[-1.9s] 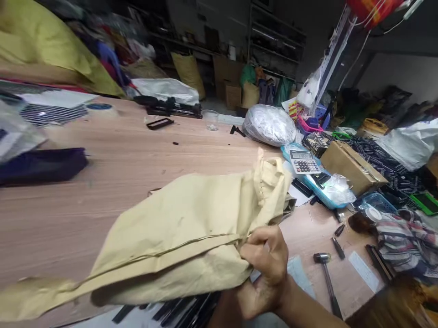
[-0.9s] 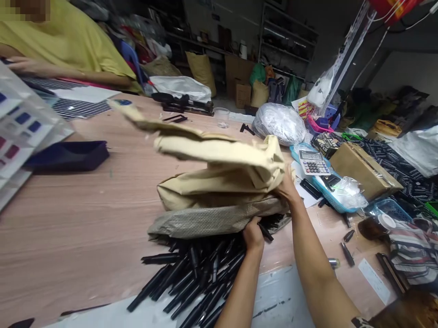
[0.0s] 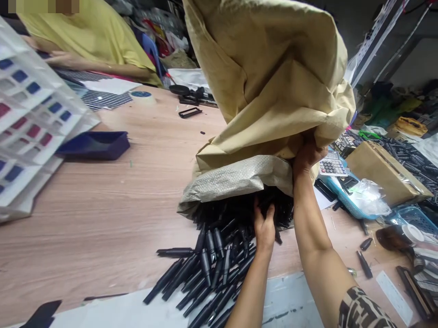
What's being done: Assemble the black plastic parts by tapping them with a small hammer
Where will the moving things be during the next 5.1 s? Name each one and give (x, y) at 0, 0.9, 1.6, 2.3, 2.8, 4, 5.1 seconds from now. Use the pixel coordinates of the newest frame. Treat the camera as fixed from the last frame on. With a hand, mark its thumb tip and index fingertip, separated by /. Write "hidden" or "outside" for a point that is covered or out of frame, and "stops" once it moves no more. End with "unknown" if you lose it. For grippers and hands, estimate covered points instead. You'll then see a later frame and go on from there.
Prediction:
large yellow woven sack: (264, 105) (249, 145) (254, 146) (256, 142) (261, 134) (267, 136) (268, 132)
heap of black plastic parts: (216, 260) (218, 260) (222, 258) (226, 257) (228, 255) (238, 235) (242, 238)
left hand: (270, 204)/(257, 195) (271, 207)/(264, 202) unknown
right hand: (314, 136)/(312, 138) (299, 169)/(304, 178) (299, 184)/(304, 188) (300, 182)/(306, 188) (298, 176)/(305, 184) (294, 172)/(304, 183) (293, 170)/(304, 180)

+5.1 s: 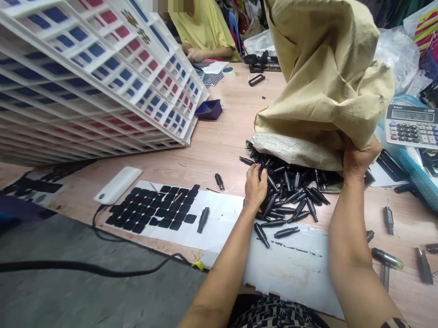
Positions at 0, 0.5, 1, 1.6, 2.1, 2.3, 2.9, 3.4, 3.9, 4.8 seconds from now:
large yellow woven sack: (322, 84) (324, 87) (329, 87) (319, 98) (307, 105) (315, 99) stops
small hammer with yellow tip: (385, 278) (385, 278) (385, 278) (385, 278) (383, 284) (383, 287) (381, 294) (384, 296) (387, 308) outside
black tapered plastic part: (203, 220) (203, 220) (203, 220) (203, 220) (203, 220) (203, 220) (203, 220) (204, 216) (243, 229) (303, 261)
left hand: (264, 171)/(262, 165) (229, 164)/(218, 160) (262, 166)/(261, 161) (265, 159)/(262, 155) (263, 157)/(261, 153) (260, 156)/(262, 155) (223, 184)/(235, 175) (206, 220)/(187, 209) (241, 241)/(243, 232) (300, 276)/(301, 266)
right hand: (345, 132)/(357, 146) (345, 133)/(356, 145) (345, 129)/(356, 142) (346, 127)/(359, 120) (351, 139)/(373, 121) (348, 183)/(369, 166) (376, 295)/(386, 278) (376, 293)/(386, 277) (377, 293)/(393, 292) outside

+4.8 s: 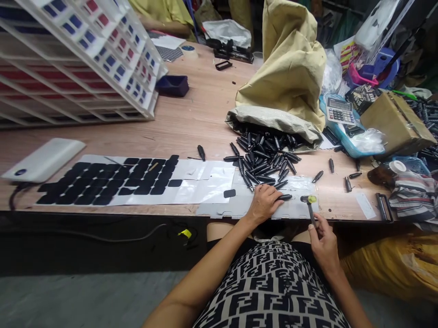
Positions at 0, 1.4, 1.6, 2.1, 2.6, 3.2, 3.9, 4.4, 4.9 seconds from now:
small hammer with yellow tip: (312, 217) (320, 196) (317, 193) (317, 191) (316, 193) (317, 203) (291, 209) (305, 198) (313, 199)
black tapered plastic part: (282, 198) (280, 214) (269, 234) hidden hidden hidden hidden hidden hidden
black tapered plastic part: (201, 152) (201, 152) (201, 152) (201, 152) (198, 150) (274, 195) (274, 193) (275, 194) (277, 232)
left hand: (282, 199)/(281, 195) (278, 221)/(281, 214) (268, 238)/(271, 233) (253, 195)/(254, 193) (204, 154)/(199, 154) (274, 196)/(273, 192) (275, 196)/(276, 191) (275, 195)/(275, 191) (275, 236)/(277, 231)
right hand: (310, 224)/(313, 213) (321, 204)/(320, 191) (320, 202)/(318, 190) (320, 202)/(319, 190) (320, 203)/(318, 191) (315, 208)/(316, 194) (291, 215)/(287, 200) (304, 205)/(304, 192) (310, 195)/(312, 186)

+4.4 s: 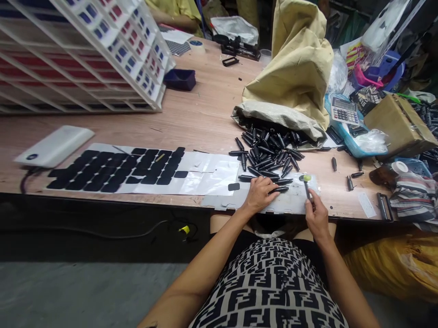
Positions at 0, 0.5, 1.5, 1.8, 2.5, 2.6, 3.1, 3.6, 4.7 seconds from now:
small hammer with yellow tip: (309, 195) (316, 196) (315, 197) (301, 203) (295, 205) (296, 205) (316, 197) (315, 198) (293, 203)
black tapered plastic part: (279, 190) (279, 227) hidden hidden hidden hidden hidden hidden hidden
black tapered plastic part: (247, 179) (247, 179) (283, 190) (282, 190) (279, 189) (280, 189) (286, 196) hidden hidden
left hand: (278, 191)/(278, 188) (277, 231)/(279, 226) (280, 193)/(279, 189) (278, 193)/(278, 188) (278, 192)/(280, 188) (278, 192)/(280, 188) (281, 201)/(282, 197) (282, 206)/(282, 198) (279, 190)/(280, 185)
right hand: (307, 201)/(307, 189) (314, 192)/(315, 184) (313, 198)/(316, 186) (301, 209)/(301, 195) (295, 211)/(292, 196) (295, 211)/(292, 195) (315, 192)/(318, 184) (313, 193)/(316, 184) (293, 209)/(290, 194)

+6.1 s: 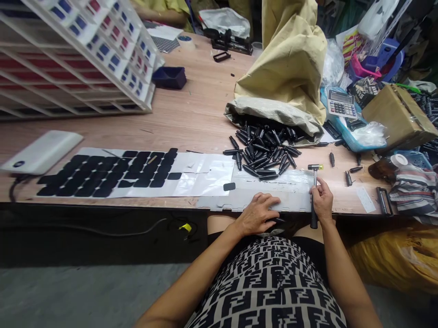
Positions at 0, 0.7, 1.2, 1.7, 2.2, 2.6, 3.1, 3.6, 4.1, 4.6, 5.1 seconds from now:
small hammer with yellow tip: (315, 190) (314, 190) (307, 192) (287, 199) (304, 189) (309, 192) (309, 192) (309, 192) (309, 193) (304, 195) (289, 203)
black tapered plastic part: (268, 177) (272, 178) (275, 183) (271, 182) (274, 183) (277, 192) hidden hidden hidden hidden hidden
black tapered plastic part: (250, 170) (250, 170) (250, 170) (250, 170) (250, 170) (250, 170) (250, 170) (250, 172) (275, 189) (281, 187) (280, 187)
left hand: (274, 224)/(277, 219) (270, 181)/(271, 177) (274, 185)/(275, 181) (274, 185)/(275, 180) (274, 185)/(275, 181) (277, 196)/(278, 191) (278, 228)/(280, 223) (247, 175)/(251, 168) (270, 189)/(272, 185) (278, 189)/(278, 184) (277, 189)/(279, 185)
right hand: (313, 186)/(316, 177) (313, 187)/(316, 178) (304, 194)/(305, 182) (289, 203)/(285, 190) (301, 193)/(303, 182) (307, 189)/(309, 179) (307, 189)/(309, 179) (307, 191)/(309, 180) (307, 191)/(309, 180) (302, 198)/(303, 185) (291, 208)/(285, 195)

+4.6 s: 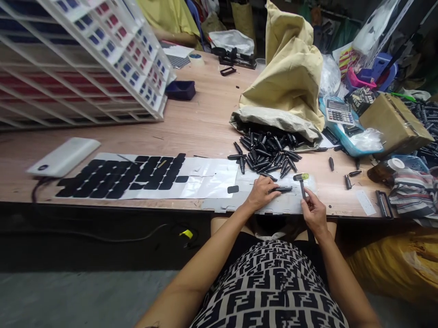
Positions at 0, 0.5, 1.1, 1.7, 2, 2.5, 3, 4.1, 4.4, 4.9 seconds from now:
small hammer with yellow tip: (305, 197) (289, 205) (310, 193) (314, 194) (314, 193) (314, 194) (295, 201) (314, 193) stops
black tapered plastic part: (269, 177) (269, 177) (269, 177) (269, 177) (269, 177) (281, 190) (279, 188) (282, 193) (280, 227) hidden
left hand: (279, 192)/(279, 188) (278, 192)/(280, 188) (278, 192)/(280, 187) (275, 229)/(280, 220) (266, 183)/(270, 177) (277, 192)/(279, 187) (281, 193)/(278, 188) (282, 196)/(281, 193) (277, 227)/(279, 222) (264, 175)/(263, 168)
right hand: (302, 200)/(303, 188) (292, 210)/(286, 197) (308, 194)/(310, 183) (312, 190)/(314, 181) (312, 190)/(315, 181) (312, 190)/(315, 181) (296, 205)/(294, 192) (311, 190)/(314, 181) stops

